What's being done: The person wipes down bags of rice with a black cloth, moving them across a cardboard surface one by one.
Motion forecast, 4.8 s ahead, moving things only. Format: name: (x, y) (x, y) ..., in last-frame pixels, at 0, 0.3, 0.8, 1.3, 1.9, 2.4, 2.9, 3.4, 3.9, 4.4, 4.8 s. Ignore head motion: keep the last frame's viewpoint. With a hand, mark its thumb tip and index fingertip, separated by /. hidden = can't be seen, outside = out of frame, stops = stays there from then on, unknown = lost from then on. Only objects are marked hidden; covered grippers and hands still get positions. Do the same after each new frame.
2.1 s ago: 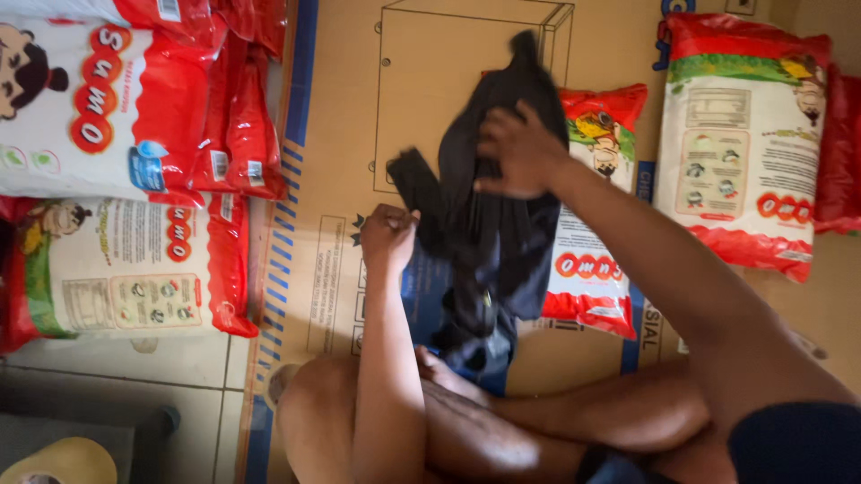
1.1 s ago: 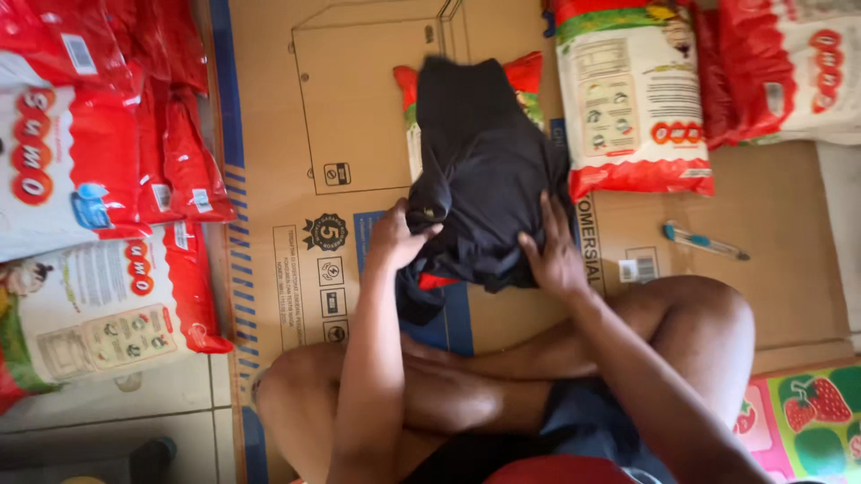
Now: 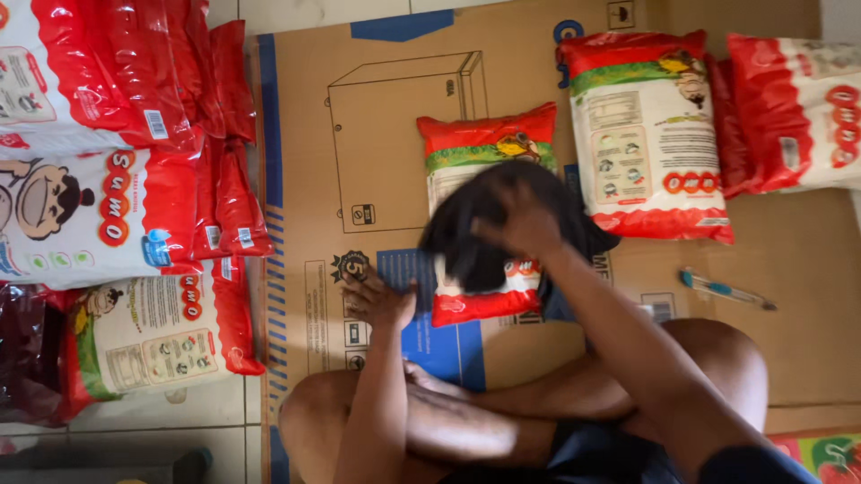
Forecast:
black cloth: (509, 226) (499, 183) (514, 125) (528, 225) (510, 295) (505, 291) (484, 164) (524, 164) (538, 296) (484, 217) (473, 155)
left hand: (416, 284)/(365, 275) (421, 283)/(364, 277) (419, 293)/(361, 278) (422, 260)/(386, 252) (432, 314)/(423, 298) (439, 316)/(435, 294) (439, 329)/(435, 321) stops
right hand: (474, 237)/(490, 192) (423, 205)/(432, 160) (491, 128)/(517, 103) (520, 229)/(561, 212) (459, 338)/(467, 298) (450, 342)/(448, 299) (426, 197)/(433, 147) (501, 167)/(532, 141) (505, 332)/(530, 298) (444, 257)/(442, 202) (423, 179)/(429, 135)

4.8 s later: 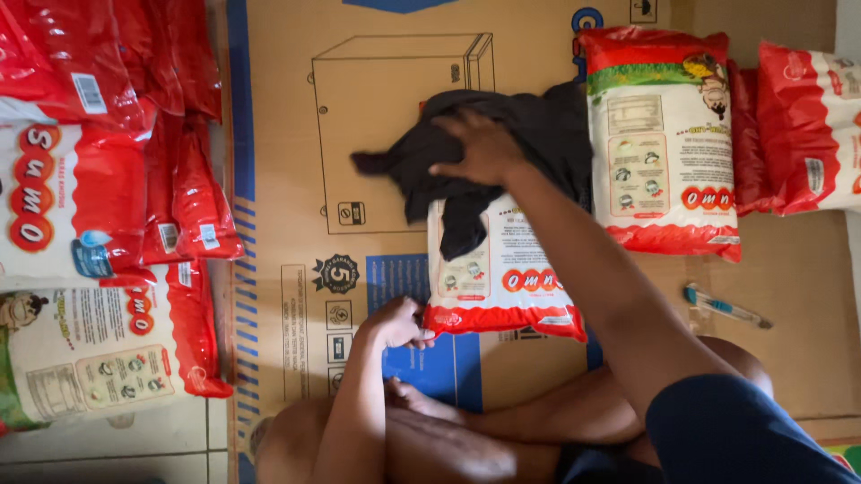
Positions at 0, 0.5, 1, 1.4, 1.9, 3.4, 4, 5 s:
black cloth: (484, 155) (535, 182) (530, 293) (523, 294) (498, 275) (451, 142) (476, 268) (544, 332)
left hand: (436, 343)/(432, 334) (437, 341)/(434, 331) (428, 336)/(430, 326) (425, 335)/(432, 328) (436, 347)/(431, 347) (435, 361)/(430, 352) (437, 353)/(427, 354) (448, 352)/(448, 344)
right hand: (427, 178)/(433, 128) (521, 194)/(557, 159) (488, 337)/(514, 307) (484, 329)/(515, 278) (454, 319)/(449, 260) (413, 185)/(418, 130) (444, 344)/(431, 308) (508, 361)/(503, 348)

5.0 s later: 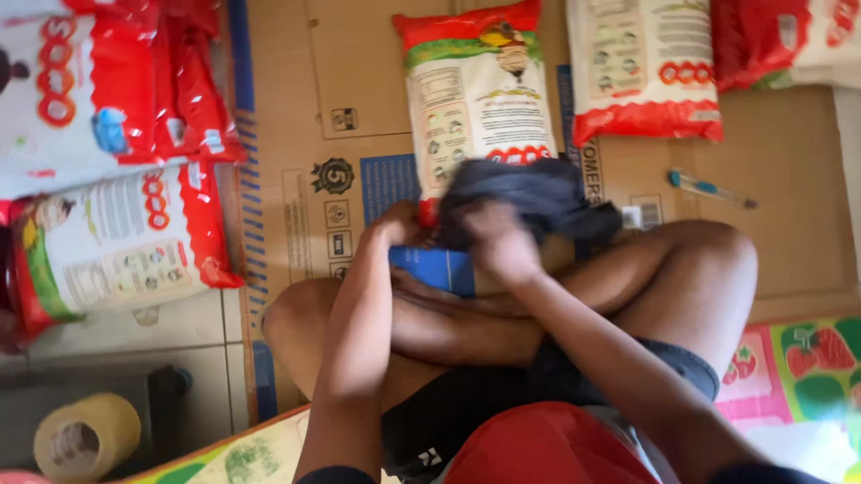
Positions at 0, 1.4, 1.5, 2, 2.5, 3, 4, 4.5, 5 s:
black cloth: (522, 202) (563, 209) (603, 207) (490, 162) (464, 163) (455, 125) (473, 181) (558, 195) (518, 179)
left hand: (436, 239)/(438, 236) (423, 219)/(421, 223) (420, 221)/(420, 222) (419, 222)/(418, 215) (412, 227)/(415, 220) (419, 221)/(426, 222) (410, 233)/(417, 222) (418, 222)/(419, 224) (431, 199)/(428, 197)
right hand: (489, 232)/(485, 222) (572, 202)/(569, 202) (622, 189)/(632, 188) (446, 200)/(442, 173) (416, 202)/(414, 183) (418, 153)/(407, 118) (442, 223)/(430, 211) (590, 216)/(568, 196) (484, 186)/(490, 200)

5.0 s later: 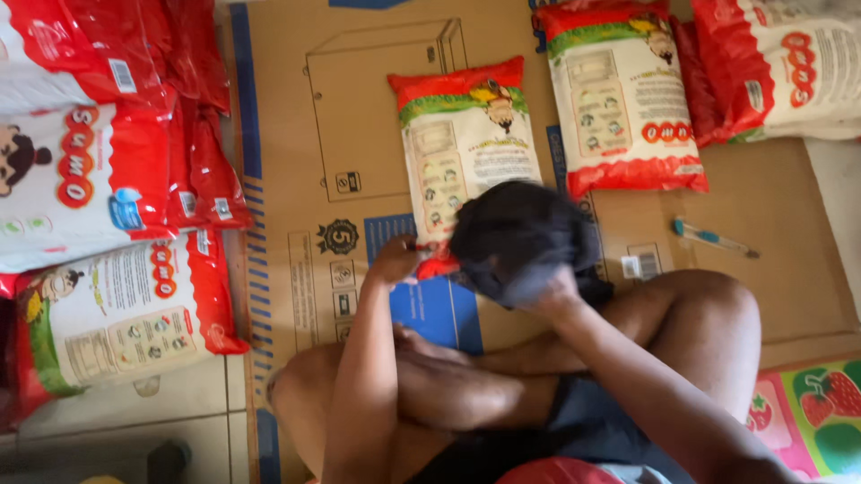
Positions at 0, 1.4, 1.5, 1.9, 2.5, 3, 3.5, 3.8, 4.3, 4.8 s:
black cloth: (522, 242) (488, 98) (507, 130) (498, 243) (468, 206) (500, 229) (473, 227) (476, 230) (485, 231) (467, 212)
left hand: (436, 257)/(432, 254) (437, 256)/(430, 250) (439, 256)/(429, 254) (421, 256)/(419, 247) (419, 277)/(417, 257) (427, 285)/(423, 272) (409, 283)/(411, 274) (407, 288)/(409, 274) (427, 285)/(420, 271) (408, 283)/(408, 274)
right hand: (489, 250)/(495, 262) (489, 107)/(500, 80) (513, 153)/(524, 127) (467, 291)/(468, 264) (422, 258)/(414, 231) (531, 260)/(516, 230) (437, 280)/(429, 241) (467, 276)/(446, 237) (484, 271)/(473, 212) (438, 277)/(424, 231)

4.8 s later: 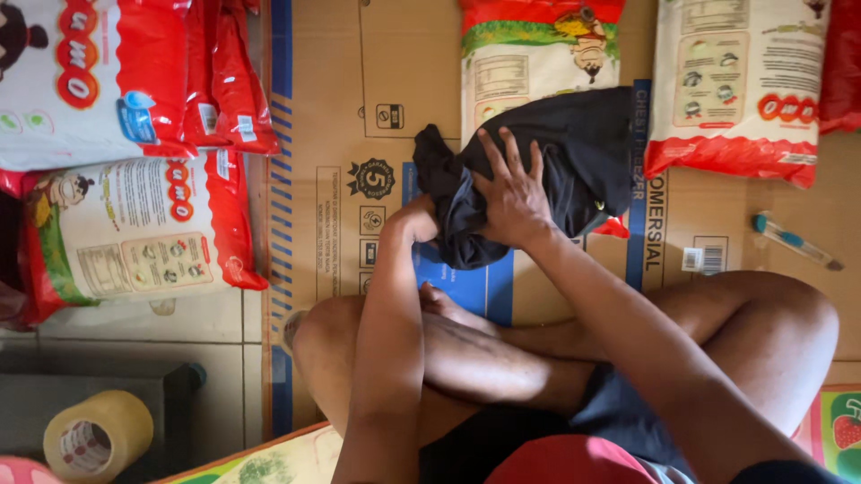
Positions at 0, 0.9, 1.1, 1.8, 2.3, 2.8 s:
black cloth: (525, 172) (512, 40) (526, 15) (582, 152) (575, 184) (599, 188)
left hand: (443, 241)/(443, 230) (462, 253)/(465, 246) (462, 256)/(466, 247) (475, 245)/(466, 236) (477, 244)/(464, 233) (486, 183)/(453, 167)
right hand: (478, 240)/(471, 187) (461, 56)/outside (509, 19)/outside (564, 225)/(616, 171) (589, 227)/(607, 181) (580, 253)/(596, 224)

